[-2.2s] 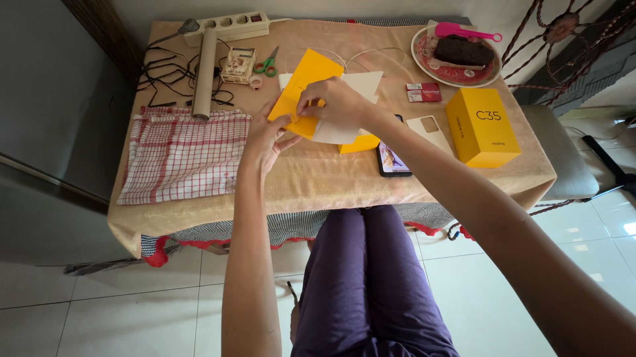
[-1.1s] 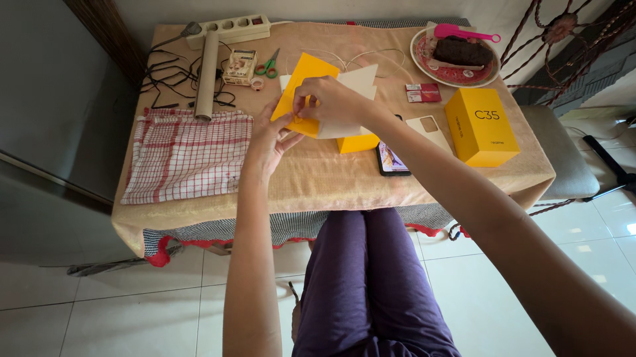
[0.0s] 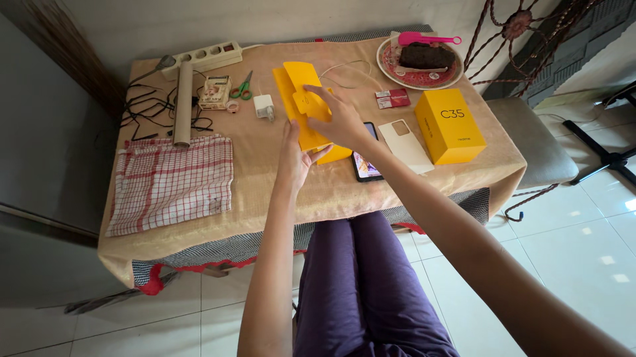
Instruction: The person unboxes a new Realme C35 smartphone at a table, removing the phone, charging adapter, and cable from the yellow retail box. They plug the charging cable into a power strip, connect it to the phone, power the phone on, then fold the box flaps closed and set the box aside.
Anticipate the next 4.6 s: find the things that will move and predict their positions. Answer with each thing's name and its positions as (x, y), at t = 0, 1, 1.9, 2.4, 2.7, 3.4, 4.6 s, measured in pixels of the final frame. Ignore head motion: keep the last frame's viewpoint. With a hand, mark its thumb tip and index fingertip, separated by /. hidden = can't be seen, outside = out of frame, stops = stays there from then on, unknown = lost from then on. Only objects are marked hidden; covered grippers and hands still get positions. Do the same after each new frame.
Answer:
flat yellow cardboard sleeve: (303, 105) (303, 107) (292, 155) (290, 169) stops
white charging adapter: (263, 105) (263, 105) (263, 105) (263, 105) (263, 105) (263, 107) (211, 29)
white charging cable: (340, 66) (340, 66) (340, 66) (340, 66) (340, 66) (324, 74) (309, 63)
left hand: (296, 122)/(304, 112) (299, 128)/(307, 118) (280, 168)/(287, 163) (271, 171)/(271, 178) (259, 144)/(251, 140) (235, 89)/(255, 99) (194, 26)/(203, 29)
right hand: (314, 124)/(310, 89) (305, 128)/(301, 108) (322, 163)/(321, 133) (325, 133)/(329, 104) (291, 98)/(289, 86) (246, 98)/(266, 102) (204, 26)/(214, 8)

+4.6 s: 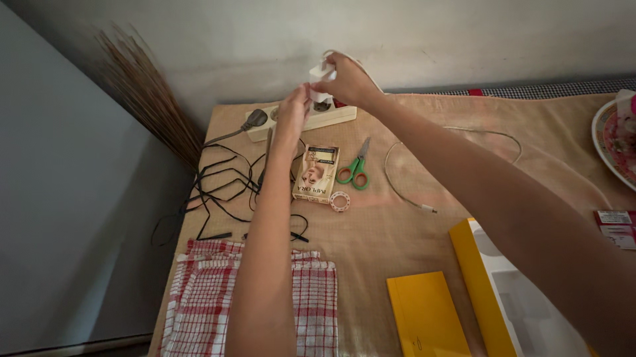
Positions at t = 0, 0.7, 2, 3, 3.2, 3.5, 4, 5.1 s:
white charging adapter: (320, 83) (316, 83) (314, 96) stops
white charging cable: (447, 129) (436, 127) (429, 127) (557, 201) (575, 208) (553, 208) (543, 217) (589, 314)
black smartphone: outside outside outside (572, 349) (581, 350) (596, 347) (624, 352) outside
left hand: (301, 85)/(309, 84) (306, 81)/(310, 87) (381, 137)/(368, 127) (594, 285)/(537, 252) (605, 296)/(536, 254) (605, 319)/(541, 276) outside/(545, 271) outside/(629, 203)
right hand: (315, 88)/(330, 59) (307, 94)/(318, 65) (419, 195)/(420, 189) outside outside outside outside outside

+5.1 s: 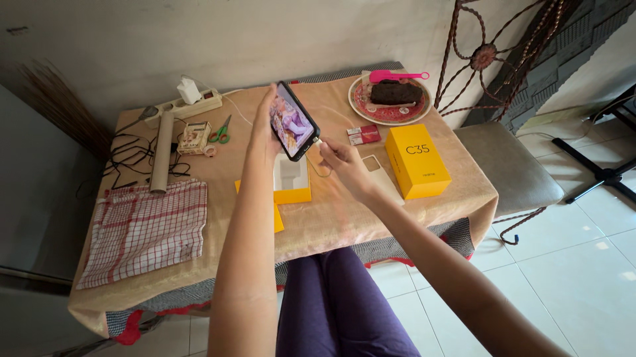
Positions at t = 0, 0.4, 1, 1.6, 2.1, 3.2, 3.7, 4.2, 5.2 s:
white charging cable: (312, 161) (307, 164) (306, 164) (306, 172) (297, 161) (240, 154) (253, 155) stops
black smartphone: (292, 121) (292, 107) (300, 99) (302, 93) (278, 87) (233, 161) (236, 165) (231, 157) (234, 168)
yellow box base: (292, 178) (292, 178) (292, 178) (292, 178) (292, 178) (292, 178) (292, 178) (291, 161) (330, 168)
left hand: (272, 85)/(287, 96) (265, 101)/(285, 89) (273, 89)/(298, 78) (275, 84)/(302, 73) (254, 84)/(283, 74) (219, 159)/(230, 157) (218, 157)/(227, 165) (237, 151)/(220, 153) (316, 171)/(307, 159)
right hand: (323, 147)/(316, 149) (327, 135)/(322, 147) (322, 132)/(320, 144) (322, 136)/(310, 141) (294, 120)/(294, 126) (225, 184)/(238, 192) (246, 182)/(246, 175) (289, 192)/(281, 179) (405, 208)/(385, 189)

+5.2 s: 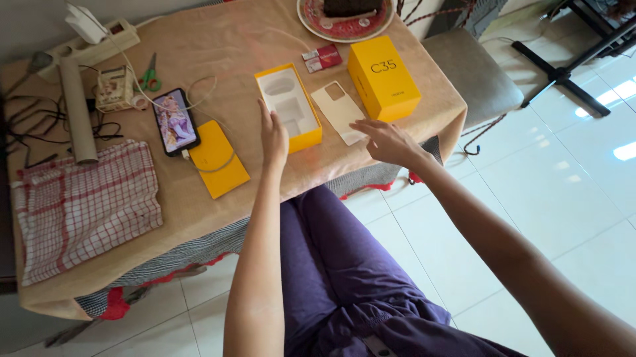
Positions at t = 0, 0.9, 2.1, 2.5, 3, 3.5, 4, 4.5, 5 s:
flat yellow cardboard sleeve: (216, 159) (216, 159) (216, 159) (216, 159) (216, 159) (216, 159) (209, 153) (241, 165) (272, 183)
white card with camera cutout: (341, 112) (328, 98) (286, 101) (284, 101) (278, 97) (286, 119) stops
left hand: (273, 112)/(260, 99) (306, 79)/(313, 90) (269, 108)/(265, 92) (273, 111)/(274, 107) (267, 111)/(265, 97) (175, 169)/(177, 166) (198, 176)/(206, 174) (234, 188)/(241, 185) (267, 208)/(268, 200)
right hand: (375, 142)/(352, 123) (351, 97)/(353, 98) (303, 130)/(302, 125) (305, 129)/(302, 129) (291, 127)/(291, 124) (240, 154)/(242, 146) (228, 169)/(230, 166) (267, 182)/(265, 178) (299, 200)/(296, 197)

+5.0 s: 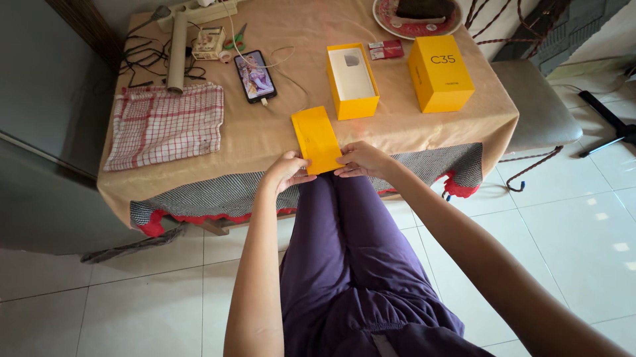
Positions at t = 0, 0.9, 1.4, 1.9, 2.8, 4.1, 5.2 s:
flat yellow cardboard sleeve: (318, 141) (326, 74) (349, 57) (347, 22) (341, 38) (343, 52) (347, 70)
left hand: (309, 161)/(311, 156) (317, 106)/(314, 95) (327, 79)/(325, 71) (334, 69)/(332, 59) (352, 100)/(321, 48) (349, 107)/(328, 56) (356, 98)/(337, 66)
right hand: (339, 158)/(337, 158) (346, 110)/(344, 98) (355, 80)/(354, 62) (363, 5)/outside (350, 25)/outside (351, 38)/(345, 16) (351, 70)/(352, 53)

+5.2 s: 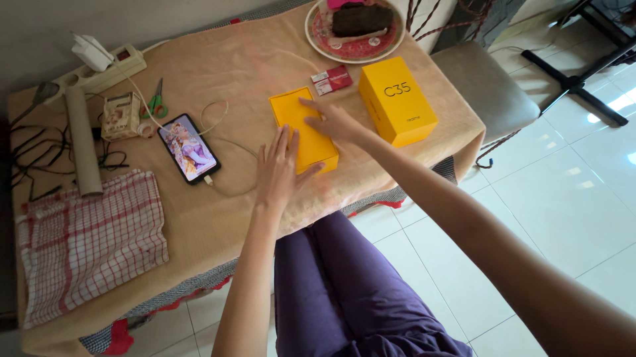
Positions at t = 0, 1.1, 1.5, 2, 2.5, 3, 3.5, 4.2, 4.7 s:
flat yellow cardboard sleeve: (305, 129) (312, 133) (312, 133) (312, 133) (312, 133) (313, 129) (316, 123) (324, 123) (324, 117)
yellow box base: (306, 137) (316, 140) (316, 140) (316, 140) (310, 138) (313, 136) (306, 121) (300, 114) (306, 116)
yellow C35 box lid: (397, 100) (400, 104) (384, 80) (342, 87) (335, 108) (338, 107) (339, 97) (333, 84) (339, 70)
left hand: (323, 165)/(293, 130) (381, 107)/(384, 105) (365, 97)/(356, 82) (302, 114)/(297, 97) (286, 143)/(295, 145) (297, 134)/(301, 132) (300, 124)/(321, 121) (302, 125)/(305, 112) (301, 123)/(310, 114)
right hand: (309, 122)/(304, 100) (426, 97)/(413, 100) (408, 85)/(410, 67) (345, 83)/(356, 59) (346, 96)/(345, 89) (350, 98)/(347, 88) (356, 95)/(349, 76) (354, 86)/(341, 58) (349, 61)/(338, 40)

